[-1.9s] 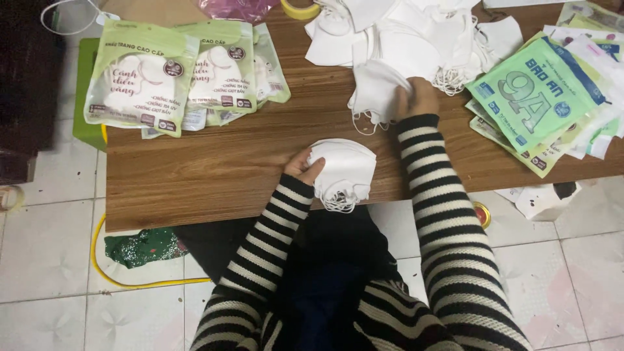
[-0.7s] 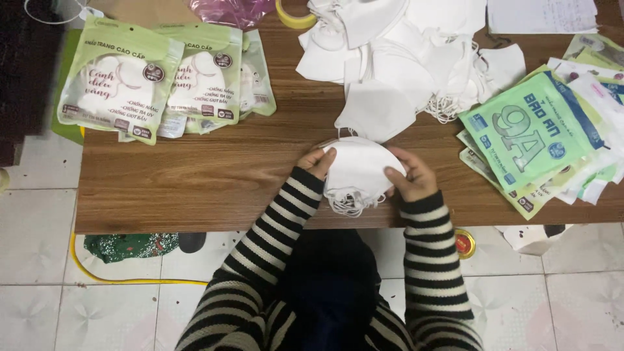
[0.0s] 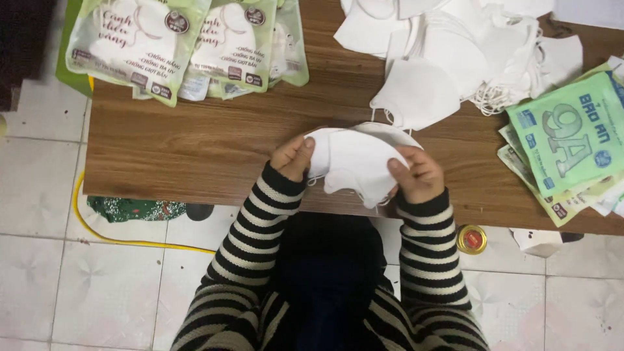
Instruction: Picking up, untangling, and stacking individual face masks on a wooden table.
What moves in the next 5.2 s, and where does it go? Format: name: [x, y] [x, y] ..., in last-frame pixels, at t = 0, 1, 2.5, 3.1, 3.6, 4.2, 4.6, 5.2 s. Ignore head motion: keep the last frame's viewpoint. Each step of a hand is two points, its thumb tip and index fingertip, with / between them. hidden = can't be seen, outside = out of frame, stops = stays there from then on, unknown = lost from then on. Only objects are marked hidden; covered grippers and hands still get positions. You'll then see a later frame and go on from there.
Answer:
stack of white face masks: [388, 135] [375, 154] [422, 89] [408, 93] stops
white face mask: [359, 164] [316, 146] [358, 156] [359, 157] [361, 157] [342, 156] hidden hidden
white face mask: hidden hidden hidden [433, 95] [438, 104] [365, 160] [361, 172] [362, 168]
left hand: [310, 140]/[321, 135] [277, 130]/[284, 122] [332, 139]/[342, 142] [336, 138]/[344, 145] [335, 142]/[342, 146] [334, 142]/[344, 144] [341, 147]/[345, 162] [340, 152]/[341, 167]
right hand: [393, 158]/[395, 148] [373, 160]/[395, 124] [433, 102]/[450, 90] [431, 105]/[449, 85] [447, 100]/[453, 96] [360, 155]/[368, 139] [360, 158]/[366, 149] [387, 124]/[394, 122]

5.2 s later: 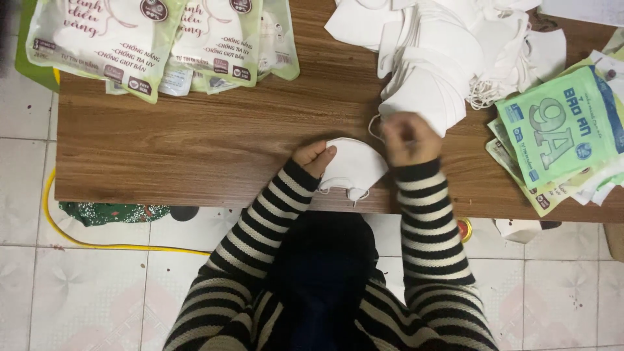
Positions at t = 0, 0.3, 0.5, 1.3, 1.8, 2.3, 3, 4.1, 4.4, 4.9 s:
white face mask: hidden [412, 106] [412, 107] [357, 166] [350, 168] [356, 164] [356, 163] hidden hidden hidden
white face mask: hidden hidden hidden hidden hidden [419, 107] [427, 114] [346, 161] [352, 161] [354, 162]
left hand: [331, 149]/[332, 165] [328, 146]/[336, 156] [328, 145]/[336, 154] [327, 143]/[337, 153] [338, 147]/[338, 163] [329, 145]/[336, 154] [327, 146]/[336, 153] [334, 146]/[337, 158] [330, 144]/[335, 154] [330, 144]/[338, 147]
right hand: [379, 122]/[386, 119] [415, 118]/[441, 96] [410, 119]/[444, 95] [364, 152]/[370, 157] [353, 155]/[362, 156] [422, 111]/[444, 97] [429, 114]/[438, 113] [346, 157]/[357, 156] [388, 122]/[396, 123] [423, 121]/[452, 104]

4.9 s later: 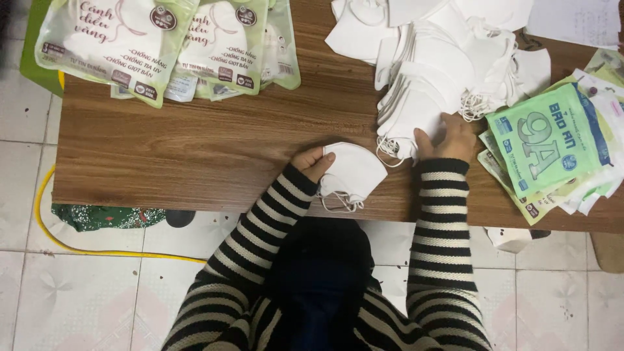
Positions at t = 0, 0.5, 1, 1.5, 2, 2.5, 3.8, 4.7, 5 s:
white face mask: [352, 171] [350, 172] [351, 172] [334, 157] hidden hidden hidden hidden hidden
white face mask: [411, 122] [411, 121] [410, 123] [360, 169] [354, 173] [349, 176] [334, 170] hidden hidden
white face mask: hidden hidden hidden hidden hidden hidden [375, 171] [352, 177] [356, 176]
right hand: [416, 133]/[442, 117] [417, 132]/[430, 131] [430, 131]/[434, 134] [382, 174]/[387, 169] [372, 176]/[376, 170] [366, 176]/[369, 170] [385, 158]/[391, 151] [372, 145]/[378, 143] [412, 131]/[447, 109]

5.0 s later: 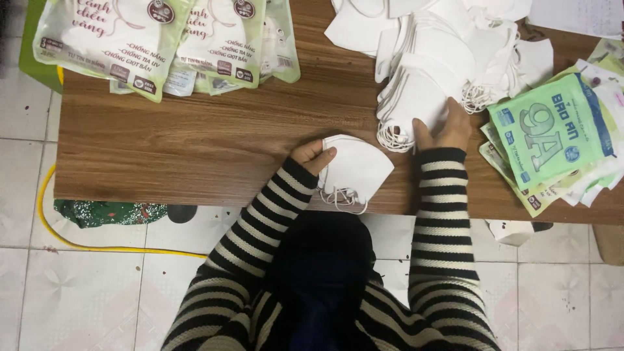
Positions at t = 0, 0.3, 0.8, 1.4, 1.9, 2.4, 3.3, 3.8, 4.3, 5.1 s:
white face mask: [418, 109] [417, 109] [416, 109] [405, 132] [352, 167] [353, 167] [347, 167] hidden hidden hidden
white face mask: hidden hidden hidden hidden hidden [415, 110] [402, 136] [351, 166] stops
left hand: [332, 148]/[338, 149] [332, 149]/[338, 150] [333, 149]/[338, 153] [331, 149]/[338, 149] [330, 148]/[337, 153] [332, 150]/[338, 149] [329, 149]/[333, 144] [320, 141]/[332, 141] [330, 151]/[329, 126] [335, 155]/[342, 142]
right hand: [413, 122]/[449, 100] [414, 124]/[446, 103] [420, 125]/[452, 101] [433, 122]/[440, 119] [369, 155]/[374, 152] [415, 130]/[450, 106] [436, 137]/[440, 134] [375, 155]/[378, 152] [413, 129]/[432, 116] [423, 125]/[435, 122]

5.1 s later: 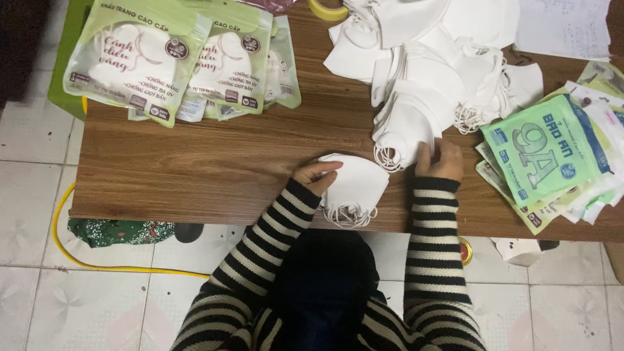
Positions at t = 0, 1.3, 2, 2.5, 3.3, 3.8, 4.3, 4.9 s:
white face mask: [403, 132] [351, 180] [347, 178] hidden hidden hidden hidden hidden
white face mask: hidden [406, 123] [406, 138] [347, 177] [347, 178] [349, 180] [350, 179] hidden
white face mask: hidden hidden hidden hidden [408, 125] [404, 126] [412, 129] [352, 179]
left hand: [337, 174]/[343, 162] [327, 160]/[332, 166] [320, 161]/[328, 165] [320, 160]/[329, 166] [319, 163]/[326, 165] [322, 162]/[328, 167] stops
right hand: [423, 145]/[435, 142] [410, 144]/[432, 129] [426, 136]/[431, 136] [365, 168]/[370, 166] [371, 162]/[377, 155] [410, 138]/[437, 123] [430, 135]/[443, 135] [369, 170]/[377, 170]

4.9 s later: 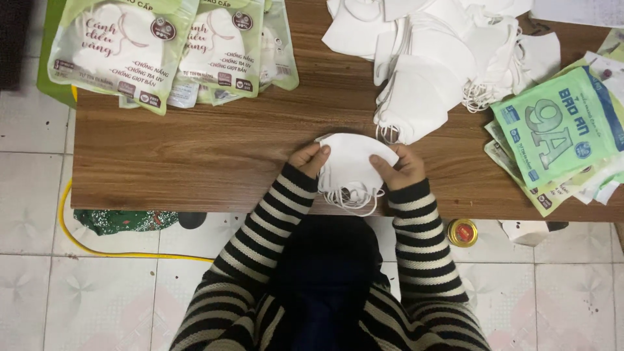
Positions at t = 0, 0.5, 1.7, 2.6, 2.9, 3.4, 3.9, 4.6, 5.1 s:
white face mask: [354, 166] [353, 165] [333, 166] hidden hidden hidden hidden hidden hidden
white face mask: hidden [412, 104] [380, 158] [355, 166] [356, 166] [348, 166] hidden hidden hidden
white face mask: hidden hidden hidden [405, 109] [402, 112] [396, 141] [354, 165] stops
left hand: [326, 148]/[333, 150] [327, 150]/[334, 152] [327, 148]/[335, 151] [332, 153]/[333, 151] [329, 154]/[324, 128] [335, 153]/[339, 149] [330, 151]/[333, 154] [330, 150]/[333, 157] [333, 159]/[331, 136]
right hand: [371, 155]/[380, 155] [411, 122]/[441, 101] [406, 140]/[414, 136] [410, 132]/[437, 109] [415, 131]/[434, 114] [427, 136]/[434, 134] [378, 155]/[382, 152] [408, 129]/[436, 104] [407, 129]/[429, 109]

